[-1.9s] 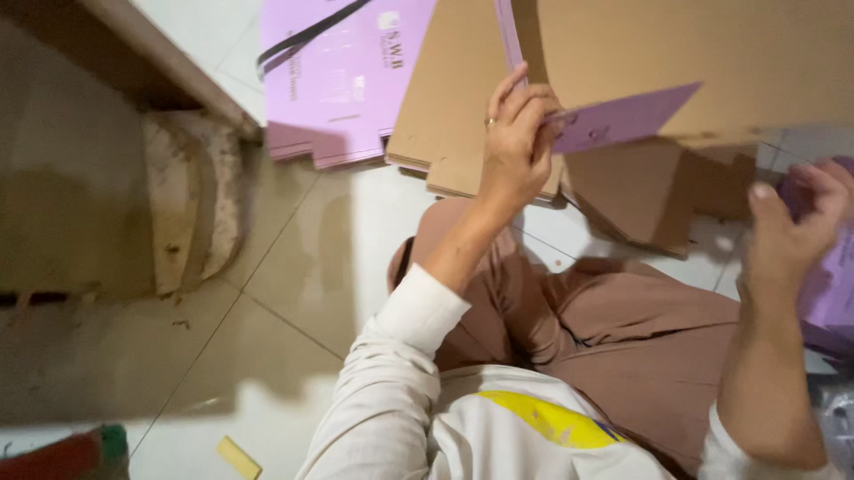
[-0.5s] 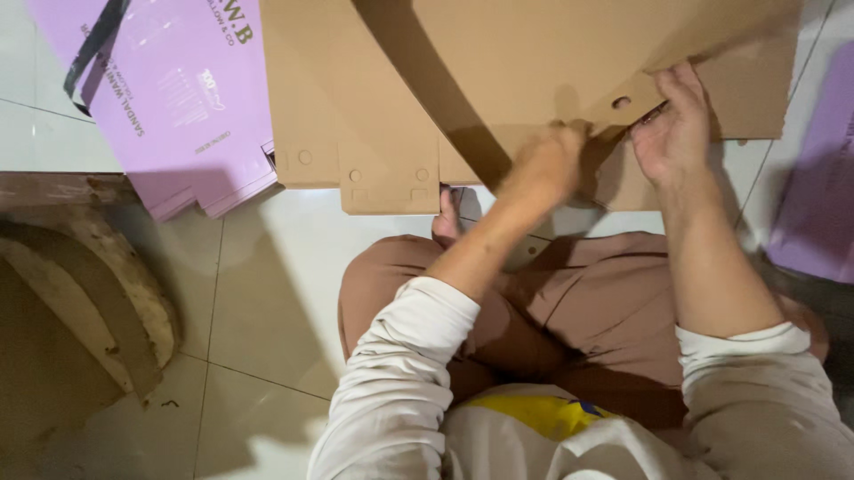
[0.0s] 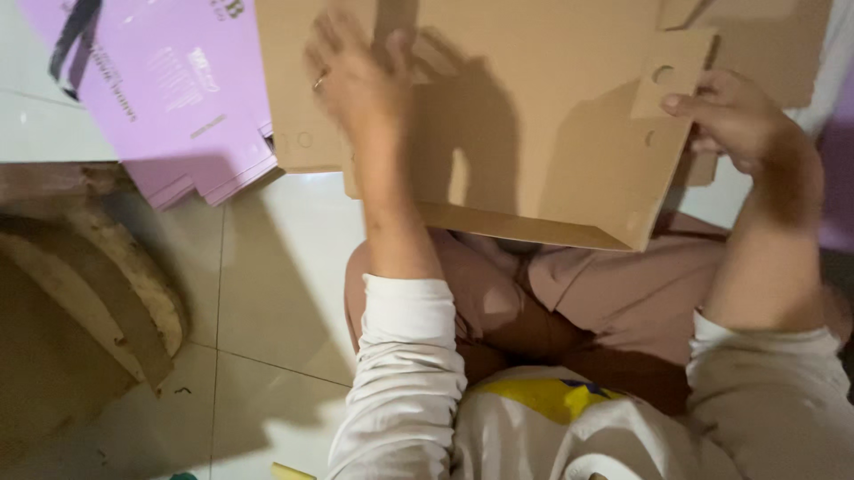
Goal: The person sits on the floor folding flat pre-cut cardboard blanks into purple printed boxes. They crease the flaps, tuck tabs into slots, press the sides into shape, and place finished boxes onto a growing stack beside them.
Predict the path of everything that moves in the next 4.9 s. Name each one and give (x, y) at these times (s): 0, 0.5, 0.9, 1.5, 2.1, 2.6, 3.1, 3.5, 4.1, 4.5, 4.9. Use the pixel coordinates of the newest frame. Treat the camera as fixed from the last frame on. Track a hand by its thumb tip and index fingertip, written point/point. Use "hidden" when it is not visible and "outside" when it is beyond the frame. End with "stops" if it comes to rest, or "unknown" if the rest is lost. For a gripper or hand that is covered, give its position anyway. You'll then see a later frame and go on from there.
purple and brown cardboard box blank: (534, 113) (588, 95) (575, 89) (629, 45) (644, 54) (640, 55) outside (591, 1) outside outside (786, 8)
left hand: (401, 35)/(340, 2) (453, 38)/(449, 62) (468, 44)/(448, 32) (485, 12)/outside outside outside outside outside outside (514, 3)/outside (567, 21)/outside
right hand: (669, 104)/(670, 93) (761, 35)/(720, 23) (729, 51)/(682, 55) (804, 21)/outside (839, 24)/outside outside (804, 73)/outside (579, 144)/(613, 143) (587, 98)/(607, 58) (594, 72)/(611, 45) (640, 31)/outside

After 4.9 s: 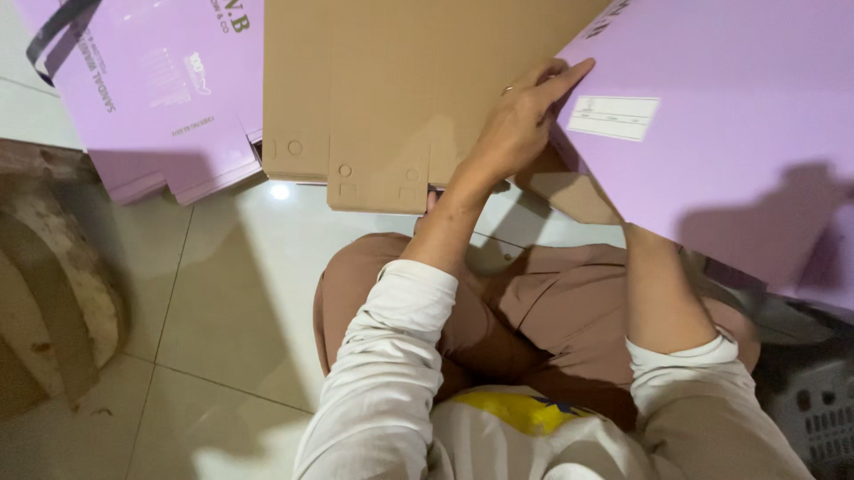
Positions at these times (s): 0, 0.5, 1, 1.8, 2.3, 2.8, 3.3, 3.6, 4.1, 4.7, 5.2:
purple and brown cardboard box blank: (707, 120) (646, 85) (628, 93) (643, 105) (626, 109) (576, 94) (512, 107) (495, 113) (478, 120) (474, 129) (471, 134)
left hand: (546, 104)/(589, 59) (554, 119)/(531, 119) (544, 127)/(539, 145) (550, 136)/(540, 101) (544, 84)/(534, 72) (600, 144)/(614, 124) (552, 137)/(555, 141) (551, 134)/(551, 135) (551, 140)/(549, 142) (561, 135)/(561, 129) (564, 127)/(557, 124)
right hand: (601, 120)/(619, 95) (585, 128)/(589, 130) (565, 121)/(560, 118) (609, 152)/(595, 134) (576, 169)/(571, 155) (626, 154)/(621, 154) (587, 139)/(578, 151) (576, 145)/(610, 135) (566, 147)/(588, 149) (575, 150)/(584, 154) (571, 163)/(579, 158)

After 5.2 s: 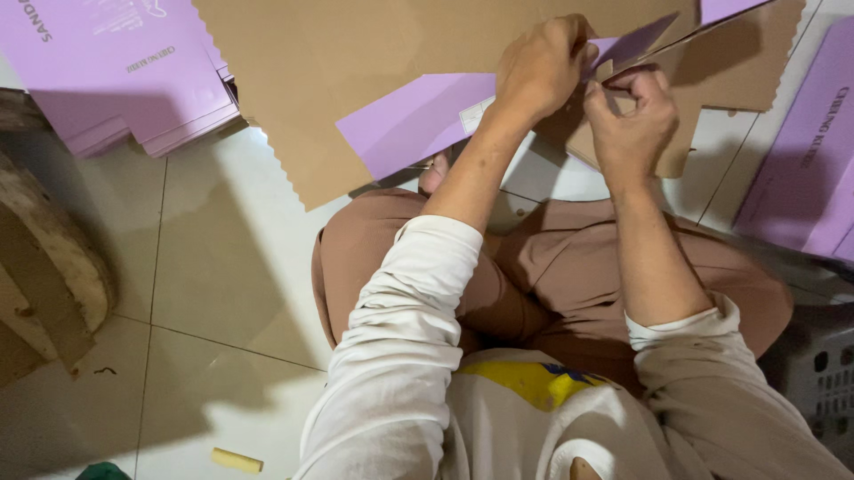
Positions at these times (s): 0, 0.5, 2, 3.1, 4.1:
purple and brown cardboard box blank: (480, 53) (473, 59) (474, 64) (471, 73) (469, 77)
left hand: (592, 46)/(583, 42) (594, 77)/(593, 60) (568, 61)/(577, 55) (563, 67)/(576, 59) (572, 77)/(577, 66)
right hand: (595, 91)/(606, 86) (602, 95)/(615, 91) (586, 96)/(590, 93) (585, 100)/(588, 101) (600, 93)/(598, 92)

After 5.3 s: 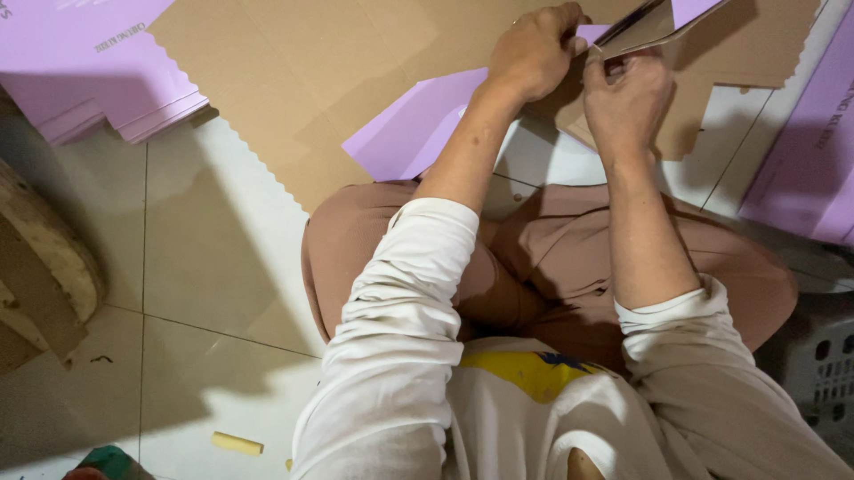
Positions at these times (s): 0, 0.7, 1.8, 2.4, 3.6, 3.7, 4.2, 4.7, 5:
purple and brown cardboard box blank: (467, 47) (464, 43) (468, 40) (472, 41) (471, 31) (471, 23) (470, 2) outside outside
left hand: (580, 42)/(574, 28) (574, 44)/(569, 33) (574, 36)/(585, 21) (576, 34)/(591, 13) (588, 42)/(599, 14) (598, 46)/(595, 8) (572, 3)/outside (566, 29)/(589, 0) (555, 35)/(564, 45)
right hand: (596, 58)/(600, 55) (594, 59)/(599, 57) (588, 57)/(600, 57) (594, 51)/(603, 48) (595, 59)/(598, 52) (602, 57)/(599, 43) outside outside outside

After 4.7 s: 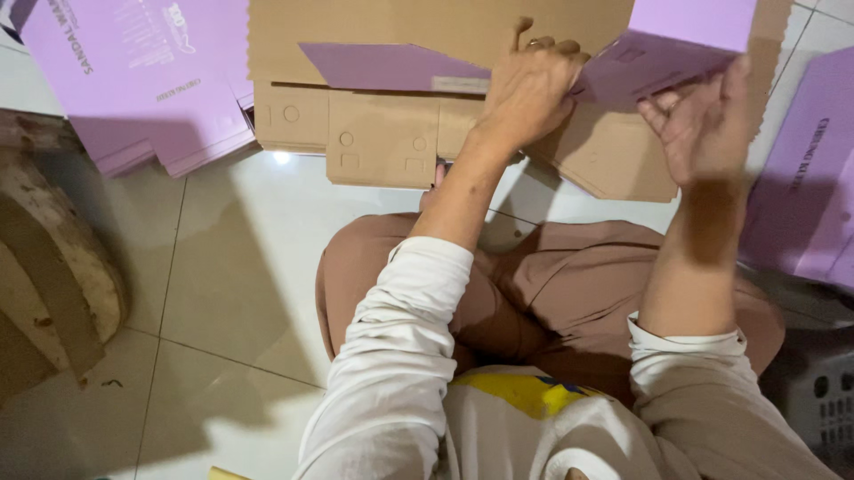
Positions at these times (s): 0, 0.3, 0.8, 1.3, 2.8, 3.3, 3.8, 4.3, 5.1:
purple and brown cardboard box blank: (574, 33) (610, 52) (645, 88) (618, 57) (566, 59) (571, 68) (565, 73) (564, 75) (514, 60)
left hand: (558, 92)/(576, 70) (548, 97)/(557, 106) (498, 56)/(514, 31) outside (572, 103)/(631, 43) (601, 139)/(634, 143) (590, 157)/(645, 154) (575, 179)/(633, 134) (610, 92)/(598, 51)
right hand: (748, 68)/(697, 47) (834, 59)/(842, 12) (807, 89)/(809, 63) (765, 66)/(801, 71) (641, 75)/(636, 91) (696, 62)/(679, 68) (694, 71)/(683, 76) (672, 78)/(660, 76) (626, 90)/(610, 71)

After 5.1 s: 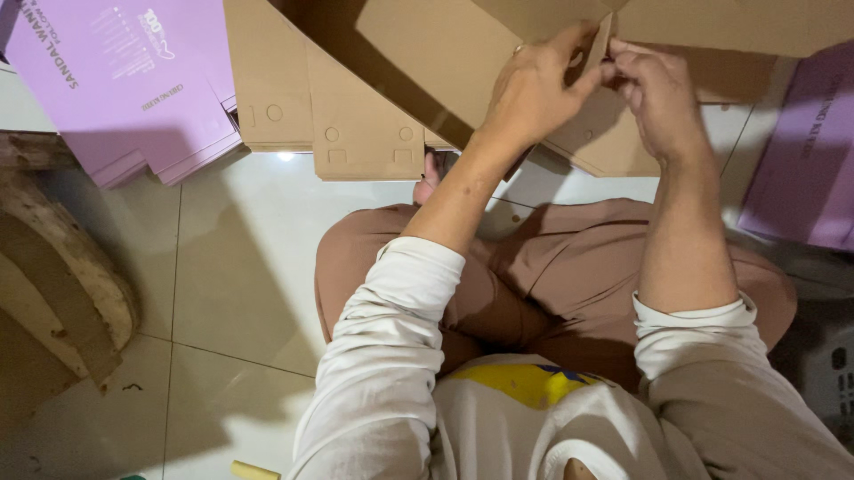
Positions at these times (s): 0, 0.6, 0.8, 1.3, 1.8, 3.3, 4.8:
purple and brown cardboard box blank: (507, 40) (495, 42) (497, 36) (496, 36) (497, 37) (486, 43) (492, 34)
left hand: (608, 66)/(593, 23) (561, 53)/(583, 26) (560, 54)/(571, 51) (575, 60)/(583, 33) (590, 59)/(578, 57) (560, 49)/(559, 50) (555, 71)/(566, 51)
right hand: (627, 62)/(609, 43) (593, 68)/(606, 39) (584, 64)/(591, 57) (601, 50)/(580, 67) (587, 65)/(572, 73) (590, 94)/(592, 94) (610, 77)/(612, 53)

